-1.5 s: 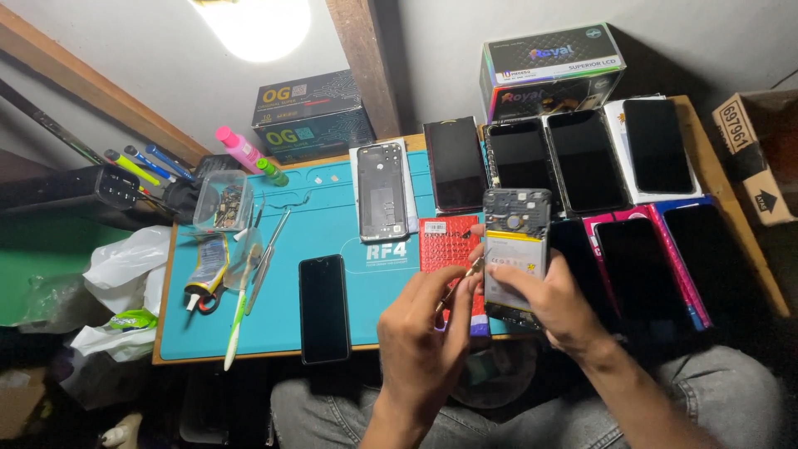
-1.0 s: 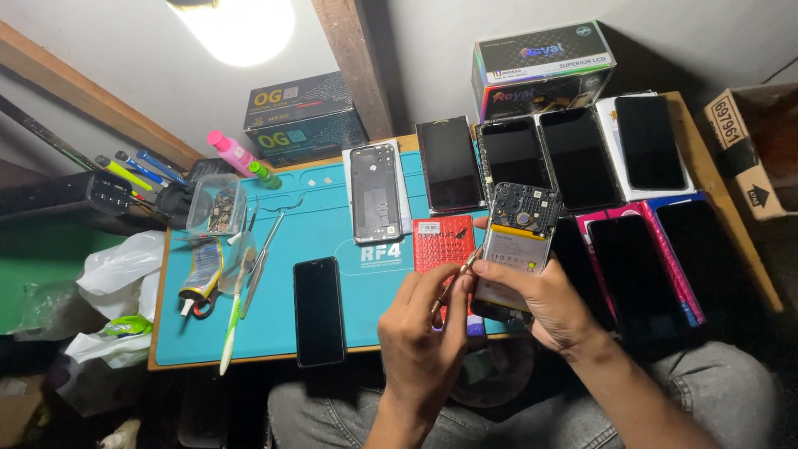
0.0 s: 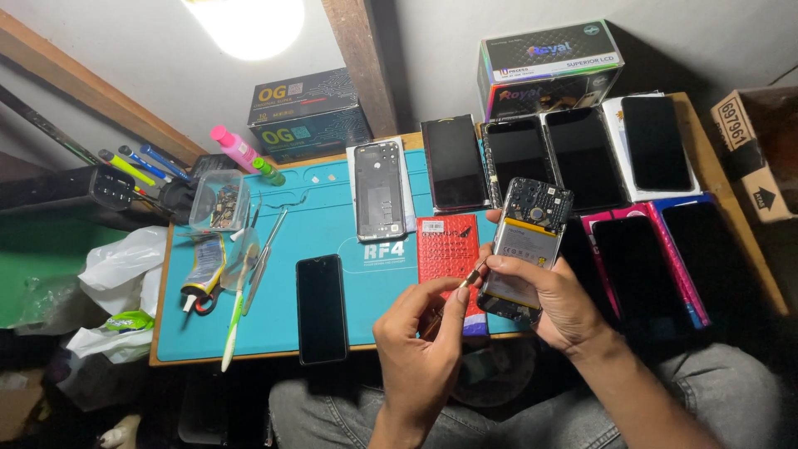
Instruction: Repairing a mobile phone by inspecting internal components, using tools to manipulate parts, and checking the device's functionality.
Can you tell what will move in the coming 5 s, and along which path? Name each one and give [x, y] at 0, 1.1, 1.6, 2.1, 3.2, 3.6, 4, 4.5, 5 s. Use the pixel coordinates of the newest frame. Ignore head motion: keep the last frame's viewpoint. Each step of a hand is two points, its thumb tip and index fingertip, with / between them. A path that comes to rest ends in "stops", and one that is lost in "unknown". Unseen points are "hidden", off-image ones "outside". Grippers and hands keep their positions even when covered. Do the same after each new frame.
realme phone with exposed battery: [525, 249] [515, 256] [509, 262] [506, 265] [500, 254] [498, 257] [496, 259] [499, 271] [485, 286]
gold precision screwdriver: [451, 299] [440, 299] [441, 294] [445, 289] [443, 280] [445, 275] [448, 265] [418, 265] [402, 263]
left hand: [463, 291]/[469, 285] [449, 289]/[456, 279] [450, 282]/[456, 270] [459, 276]/[462, 267] [458, 265]/[460, 253] [465, 271]/[436, 229] [457, 265]/[457, 258] [427, 261]/[438, 258] [433, 252]/[437, 252]
right hand: [491, 261]/[490, 215] [491, 260]/[474, 217] [486, 262]/[465, 226] [483, 268]/[466, 263] [477, 273]/[469, 259] [476, 273]/[468, 256] [476, 273]/[466, 258] [475, 288]/[460, 288] [481, 282]/[445, 285]

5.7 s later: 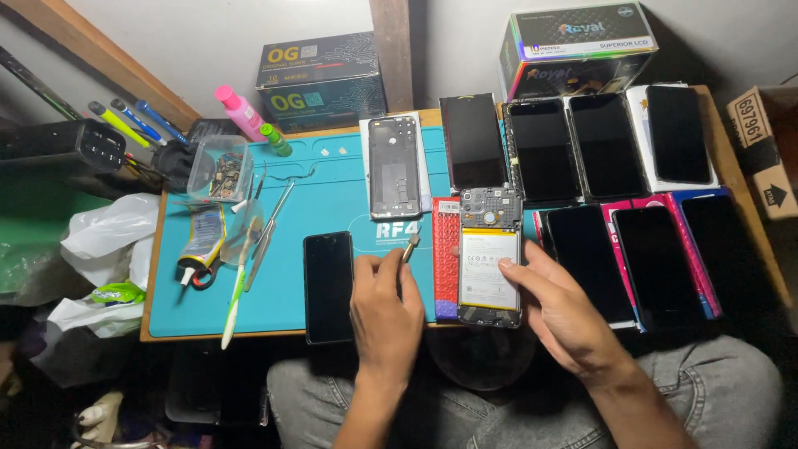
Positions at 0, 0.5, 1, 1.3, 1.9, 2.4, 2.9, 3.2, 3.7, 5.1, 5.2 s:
realme phone with exposed battery: [490, 257] [483, 260] [482, 273] [472, 275] [472, 263] [470, 264] [467, 265] hidden hidden hidden hidden
gold precision screwdriver: [407, 254] [402, 277] stops
stripped phone with black battery and orange tab: hidden hidden hidden hidden hidden hidden hidden hidden [179, 365] [173, 321] [198, 304]
left hand: [405, 270]/[403, 250] [455, 298]/[462, 287] [470, 313]/[469, 282] [459, 312]/[457, 282] [443, 347]/[432, 324] [422, 334]/[421, 324] [263, 370]/[268, 366] [172, 428]/[182, 417] [194, 390]/[181, 384] [101, 411]/[111, 397] [133, 411]/[146, 400]
right hand: [501, 264]/[482, 235] [495, 270]/[479, 244] [492, 285]/[480, 248] [485, 325]/[482, 264] [487, 263]/[489, 243] [483, 261]/[494, 245] [486, 256]/[496, 247] [383, 359]/[375, 353] [211, 431]/[213, 425] [183, 336]/[189, 323] [211, 319]/[217, 303]

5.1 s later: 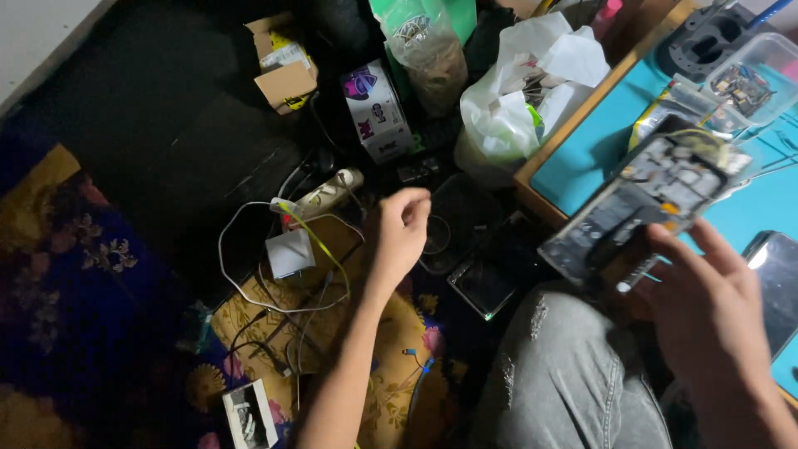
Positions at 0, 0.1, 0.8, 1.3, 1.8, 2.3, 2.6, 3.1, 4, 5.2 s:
stripped phone with black battery and orange tab: [646, 207] [660, 207] [728, 237] [724, 232] [647, 237] [462, 238] [445, 235] [455, 226] [464, 218] hidden
left hand: [426, 203]/[434, 197] [420, 217]/[432, 217] [445, 240]/[452, 236] [453, 244]/[459, 217] [423, 224]/[436, 219] [430, 275]/[435, 275] [427, 255]/[422, 261] [440, 236]/[437, 239] [433, 236]/[432, 238] outside
right hand: [653, 231]/[654, 221] [674, 235]/[680, 222] [757, 254]/[738, 247] [711, 322]/[754, 271] [657, 267]/[654, 236] [469, 256]/[467, 233] [473, 279]/[502, 233] [536, 313]/[532, 291] [537, 314]/[534, 295] outside

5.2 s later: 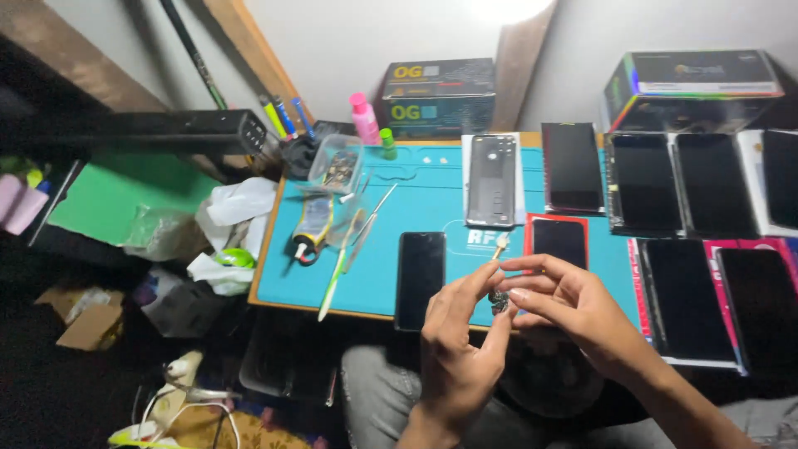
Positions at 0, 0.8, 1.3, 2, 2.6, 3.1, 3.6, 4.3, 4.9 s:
small magnet covered in screws: [499, 301] [611, 265] [610, 269] [616, 275] [613, 275] [613, 277] [614, 278] [608, 283] [616, 279]
left hand: [506, 306]/[496, 267] [613, 277]/[620, 262] [592, 278]/[600, 270] [619, 279]/[624, 268] [620, 280]/[624, 278] [625, 280]/[630, 260] [622, 281]/[631, 261] [608, 287]/[613, 271] [614, 286]/[620, 280]
right hand: [514, 299]/[500, 267] [614, 274]/[595, 260] [633, 267]/[606, 259] [620, 284]/[603, 269] [611, 298]/[604, 272] [610, 294]/[601, 271] [608, 297]/[601, 268] [600, 306]/[603, 275] [604, 303]/[614, 277]

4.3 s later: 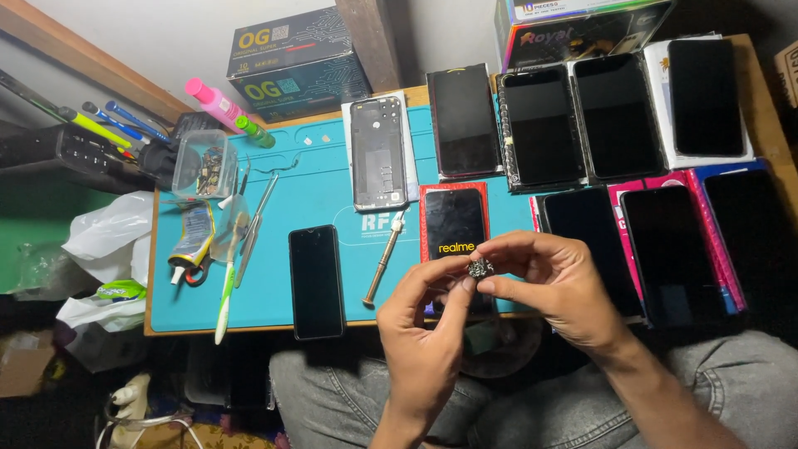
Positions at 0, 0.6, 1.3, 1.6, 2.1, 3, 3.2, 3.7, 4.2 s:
small magnet covered in screws: [479, 268] [480, 267] [480, 267] [478, 268] [476, 267] [486, 248] [494, 241] [500, 238] [507, 233]
left hand: [471, 278]/[473, 260] [468, 281]/[473, 274] [464, 276]/[473, 276] [462, 280]/[462, 280] [462, 279]/[464, 279] [368, 252]/[370, 257] [392, 252]/[387, 253] [401, 238]/[401, 236] [399, 222]/[396, 236]
right hand: [480, 291]/[481, 256] [480, 289]/[485, 260] [479, 287]/[484, 264] [477, 288]/[480, 260] [477, 292]/[475, 260] [486, 269]/[488, 235] [494, 260]/[496, 228] [500, 258]/[505, 223] [507, 252]/[509, 219]

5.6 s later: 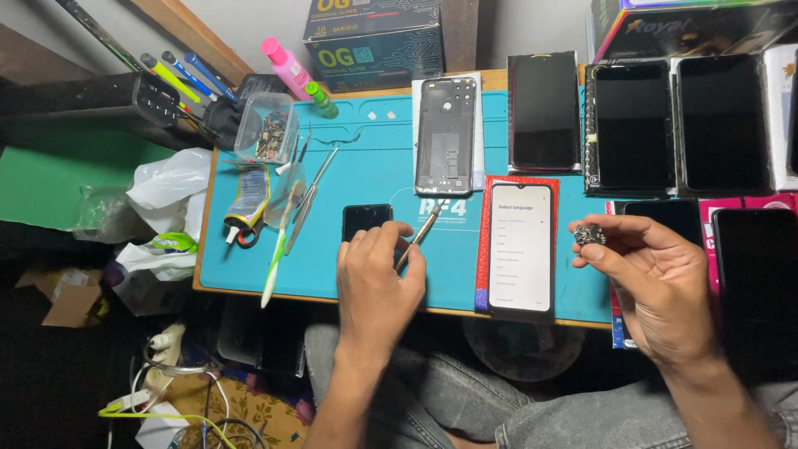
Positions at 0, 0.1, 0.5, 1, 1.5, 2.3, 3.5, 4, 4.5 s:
gold precision screwdriver: [419, 237] [420, 239] [426, 240] [434, 240] [441, 241] [445, 239] [455, 252] stops
small magnet covered in screws: [589, 234] [588, 235] [590, 234] [593, 233] [593, 233] [582, 239] [571, 259] [576, 262] [570, 247]
left hand: [411, 248]/[411, 238] [419, 247]/[415, 236] [481, 237]/[485, 224] [465, 221]/[462, 218] [439, 253]/[439, 233] [445, 245]/[449, 227] [558, 274]/[562, 264] [558, 272]/[581, 248] [559, 264]/[564, 251]
right hand: [585, 253]/[592, 221] [585, 252]/[593, 220] [588, 254]/[593, 221] [591, 252]/[596, 219] [591, 252]/[596, 221] [584, 259]/[582, 224] [565, 286]/[573, 250] [569, 276]/[574, 251] [569, 264]/[571, 234]

